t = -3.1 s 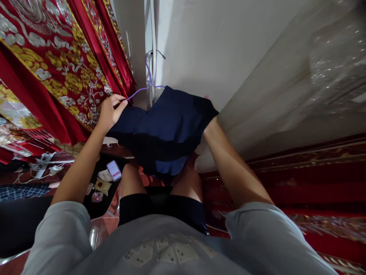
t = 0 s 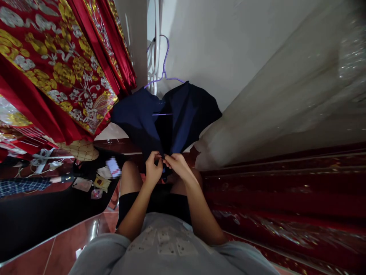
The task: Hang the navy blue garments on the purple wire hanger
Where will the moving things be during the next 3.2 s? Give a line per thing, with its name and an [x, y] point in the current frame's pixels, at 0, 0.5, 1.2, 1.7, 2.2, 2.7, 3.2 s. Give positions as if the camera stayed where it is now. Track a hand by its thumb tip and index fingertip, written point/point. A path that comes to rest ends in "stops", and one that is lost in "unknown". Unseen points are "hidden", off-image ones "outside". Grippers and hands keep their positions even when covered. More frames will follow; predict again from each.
navy blue garment: [163, 124] [160, 121] [159, 120] [165, 125] [162, 123] [162, 161] [163, 145]
left hand: [161, 160]/[161, 155] [158, 157]/[156, 151] [166, 138]/[168, 130] [150, 91]/[149, 92] unknown
right hand: [163, 156]/[166, 164] [160, 152]/[159, 157] [166, 93]/[169, 106] [159, 117]/[161, 122] [165, 144]/[164, 148] [159, 156]/[158, 149] [165, 106]/[165, 110]

